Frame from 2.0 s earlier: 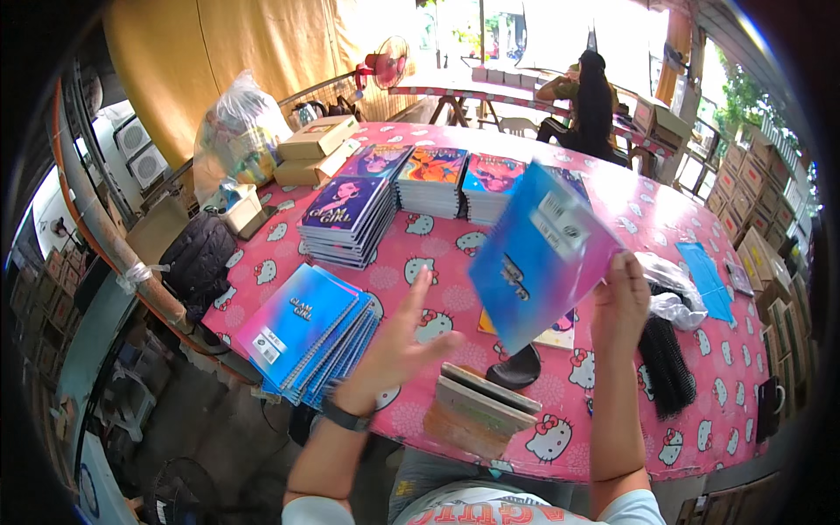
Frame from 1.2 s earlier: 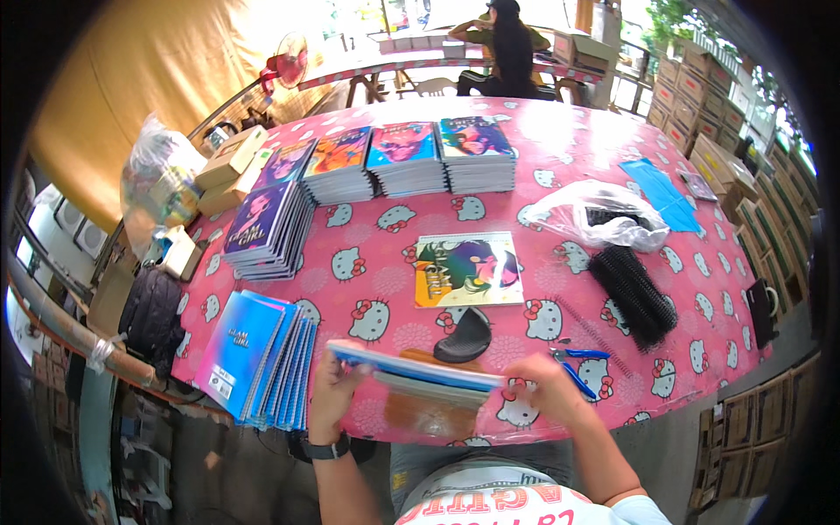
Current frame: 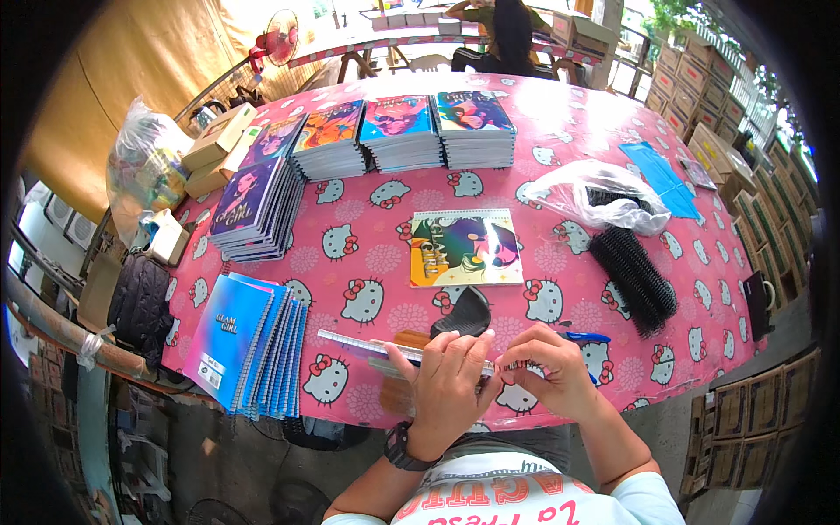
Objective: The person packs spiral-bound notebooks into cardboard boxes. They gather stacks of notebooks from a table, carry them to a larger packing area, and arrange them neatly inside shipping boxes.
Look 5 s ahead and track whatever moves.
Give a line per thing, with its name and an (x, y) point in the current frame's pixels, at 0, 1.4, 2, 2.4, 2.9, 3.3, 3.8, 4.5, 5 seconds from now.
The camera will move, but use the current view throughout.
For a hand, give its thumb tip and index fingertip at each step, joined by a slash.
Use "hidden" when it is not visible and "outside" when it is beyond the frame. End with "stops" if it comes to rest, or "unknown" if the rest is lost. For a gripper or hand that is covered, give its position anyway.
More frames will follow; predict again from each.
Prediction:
blue and pink Glam Girl notebook: (400, 354) (391, 351) (401, 358) (390, 353) (393, 358) (428, 365) (437, 363) stops
black rubber pad: (463, 314) (478, 318) (475, 333) (472, 361) (450, 358) (458, 328) (439, 342) (409, 328) (391, 326)
black spiral coil: (525, 369) (525, 372) (514, 373) (530, 391) (523, 378) (481, 371) (466, 371) (455, 369) (447, 370)
left hand: (497, 369)/(491, 336) (494, 372)/(494, 352) (463, 381)/(451, 346) (445, 370)/(417, 324) (399, 352)/(322, 310) (387, 350)/(357, 320) (379, 344)/(364, 317) stops
right hand: (508, 377)/(503, 361) (488, 328)/(479, 314) (507, 342)/(492, 339) (505, 366)/(473, 350) (484, 361)/(458, 344) (470, 351)/(461, 324) (475, 355)/(447, 339) (445, 327)/(423, 329) (424, 335)/(398, 326)

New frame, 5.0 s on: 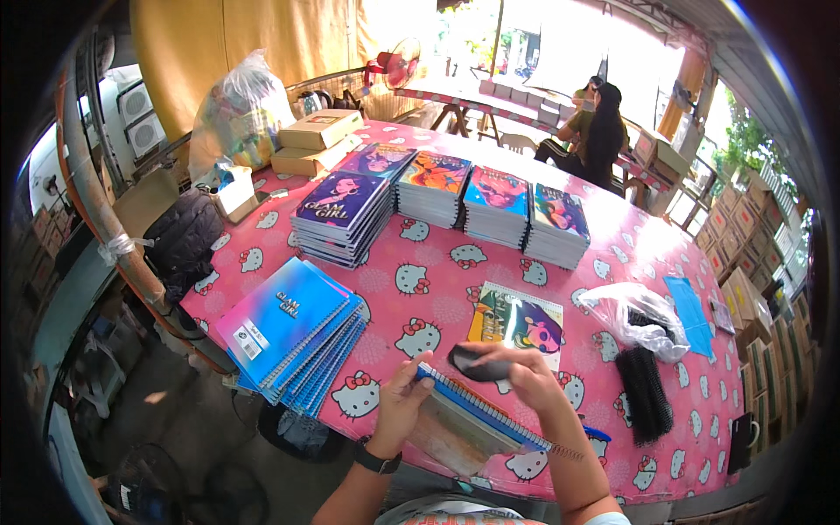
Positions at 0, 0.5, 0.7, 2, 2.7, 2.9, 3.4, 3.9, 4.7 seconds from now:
blue and pink Glam Girl notebook: (480, 411) (488, 407) (510, 416) (496, 385) (282, 307) (283, 311) (288, 317) stops
notebook with yellow-green front and blue back: (517, 323) (517, 323) (517, 323) (517, 323) (519, 323) (518, 325) (499, 343) (557, 271) (503, 328)
black rubber pad: (478, 364) (484, 368) (492, 374) stops
black spiral coil: (499, 415) (501, 407) (525, 414) (511, 368) (315, 331) (322, 332) (314, 343) stops
wooden slotted notebook stand: (457, 434) (457, 434) (457, 434) (457, 434) (457, 434) (457, 434) (457, 434) (471, 434) (477, 417)
left hand: (433, 377)/(426, 349) (439, 375)/(438, 352) (470, 383)/(470, 365) (451, 353)/(447, 336) (301, 355)/(275, 313) (311, 369)/(302, 329) (426, 347)/(425, 326) (455, 441)/(478, 410) (464, 354)/(454, 322)
right hand: (496, 380)/(469, 366) (485, 388)/(482, 366) (527, 417)/(527, 374) (544, 345)/(553, 308) (534, 325)/(541, 295) (530, 326)/(539, 305) (521, 334)/(536, 328) (599, 314)/(610, 298) (597, 386)/(583, 373)

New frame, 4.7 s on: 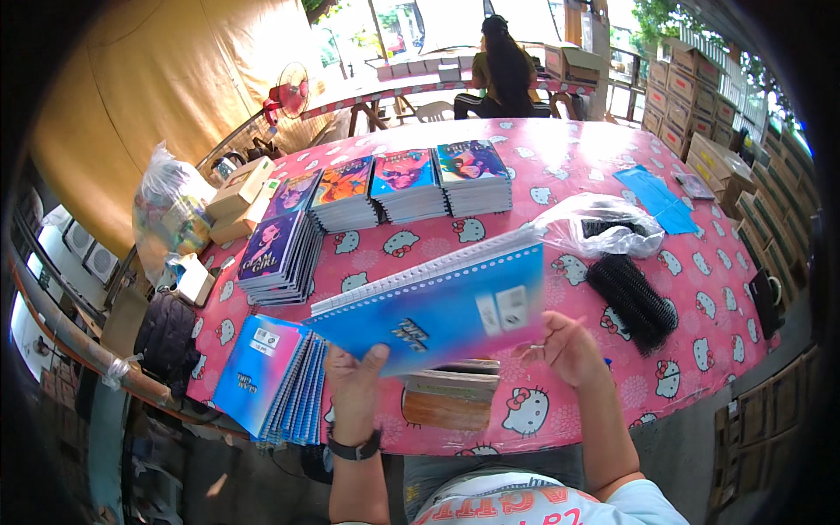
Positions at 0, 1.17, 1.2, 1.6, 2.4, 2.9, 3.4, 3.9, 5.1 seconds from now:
notebook with yellow-green front and blue back: (433, 304) (437, 368) (433, 368) (427, 367) (441, 365) (439, 368) (433, 370) (446, 364) (438, 363)
black spiral coil: hidden hidden hidden hidden hidden (641, 299) (644, 310) (623, 343) (599, 362)
left hand: (389, 347)/(373, 321) (375, 357)/(363, 325) (369, 357)/(354, 322) (367, 341)/(360, 332) (367, 335)/(379, 348) (366, 335)/(386, 331) (361, 333)/(378, 327) (477, 383)/(474, 366) (598, 379)/(602, 368)
right hand: (553, 325)/(535, 316) (511, 393)/(513, 362) (508, 393)/(512, 356) (486, 375)/(487, 353) (622, 309)/(632, 291) (641, 288)/(645, 279) (642, 289)/(632, 284) (621, 301)/(614, 289) (605, 371)/(609, 355)

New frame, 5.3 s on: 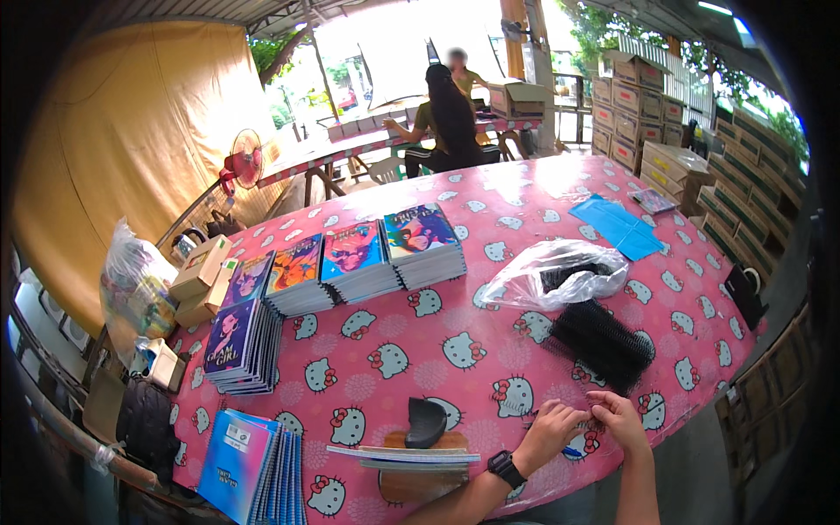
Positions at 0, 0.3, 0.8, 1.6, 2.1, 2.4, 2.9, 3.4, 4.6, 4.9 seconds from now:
notebook with yellow-green front and blue back: (403, 455) (403, 455) (403, 455) (403, 455) (403, 455) (403, 455) (403, 455) (403, 455) (390, 450) (386, 449)
black spiral coil: (575, 413) (580, 412) (577, 418) (566, 421) (578, 414) (554, 414) (542, 443) (534, 451) (496, 454) (493, 457)
black spiral coil: hidden (608, 368) (583, 395) (619, 391) (647, 393) (594, 387) (573, 397) stops
left hand: (581, 429)/(585, 414) (579, 429)/(582, 416) (582, 439)/(583, 429) (584, 426)/(579, 415) (575, 414)/(571, 414) (566, 411)/(559, 406) (585, 485)/(581, 481) (489, 470)/(457, 429) (475, 453)/(465, 424) (454, 468)/(448, 448)
right hand: (594, 409)/(589, 395) (602, 413)/(601, 394) (591, 434)/(591, 413) (611, 404)/(605, 377) (619, 410)/(631, 399) (599, 401)/(599, 391) (537, 421)/(525, 415) (513, 423)/(497, 413) (482, 457)/(473, 449) (487, 469)/(469, 447)

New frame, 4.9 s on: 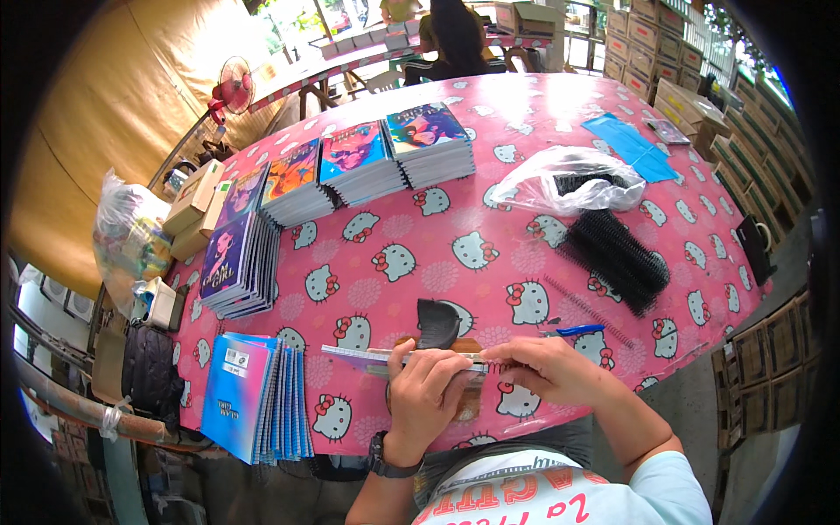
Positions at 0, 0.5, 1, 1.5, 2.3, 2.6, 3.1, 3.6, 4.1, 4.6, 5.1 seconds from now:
notebook with yellow-green front and blue back: (398, 358) (401, 359) (394, 364) (406, 358) (407, 360) (416, 355) (430, 355) (434, 355) (440, 353) (449, 357) (426, 370)
black rubber pad: (437, 322) (437, 322) (454, 314) (477, 352) (454, 315) (450, 320) (441, 321) (418, 340) (416, 331) (468, 308) (472, 314)
black spiral coil: (514, 367) (529, 367) (527, 374) (533, 381) (519, 351) (496, 359) (468, 359) (449, 369) (454, 358) (458, 349) (480, 355)
left hand: (471, 380)/(465, 356) (487, 371)/(488, 360) (482, 367)/(475, 357) (457, 368)/(442, 345) (423, 351)/(350, 314) (396, 354)/(336, 326) (386, 346)/(354, 320) (383, 346)/(358, 321) (367, 346)/(361, 328) (377, 342)/(371, 326) (471, 359)/(467, 347)
right hand: (507, 381)/(489, 354) (473, 331)/(450, 298) (464, 316)/(448, 308) (515, 363)/(484, 348) (452, 330)/(462, 299) (465, 345)/(451, 324) (468, 324)/(445, 317) (456, 348)/(424, 340) (415, 332)/(406, 322) (477, 315)/(462, 280) (480, 370)/(486, 345)

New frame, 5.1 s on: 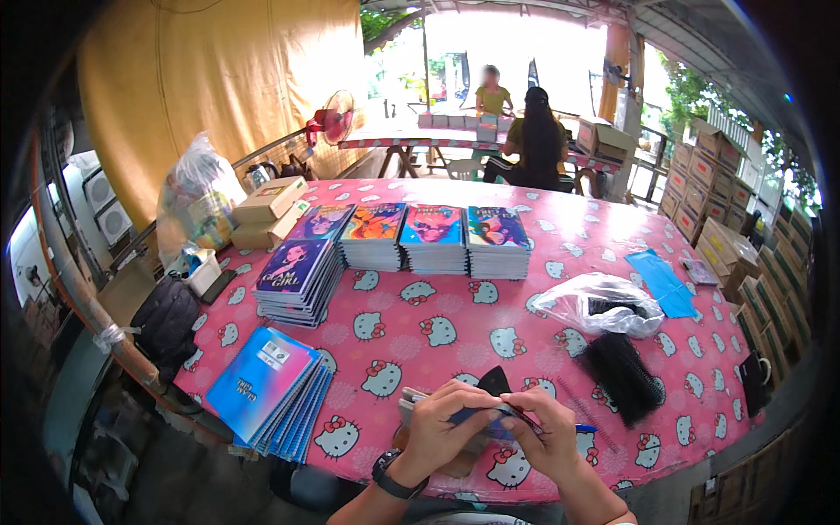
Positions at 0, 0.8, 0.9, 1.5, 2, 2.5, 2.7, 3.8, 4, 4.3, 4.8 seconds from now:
notebook with yellow-green front and blue back: (459, 409) (424, 377) (323, 365) (268, 387) (268, 389) (255, 396) (255, 396) (264, 387) (275, 386) (277, 388) (273, 394)
black spiral coil: (503, 411) (370, 419) (358, 418) (302, 414) (302, 405) (292, 404) (291, 404) (302, 401) (313, 398) (314, 403) (303, 414)
left hand: (494, 413)/(496, 401) (375, 415)/(334, 372) (284, 421)/(271, 396) (211, 401)/(219, 395) (211, 432)/(224, 414) (213, 432)/(220, 419) (206, 433)/(222, 407) (220, 364)/(253, 375) (215, 383)/(241, 373) (223, 415)/(243, 400) (248, 423)/(244, 409)
right hand: (498, 424)/(510, 404) (593, 338)/(560, 326) (428, 305)/(415, 294) (314, 338)/(309, 342) (333, 344)/(318, 352) (314, 337)/(306, 350) (312, 344)/(312, 361) (279, 386)/(326, 381) (336, 351)/(345, 347) (335, 339)/(329, 344) (347, 385)/(336, 367)

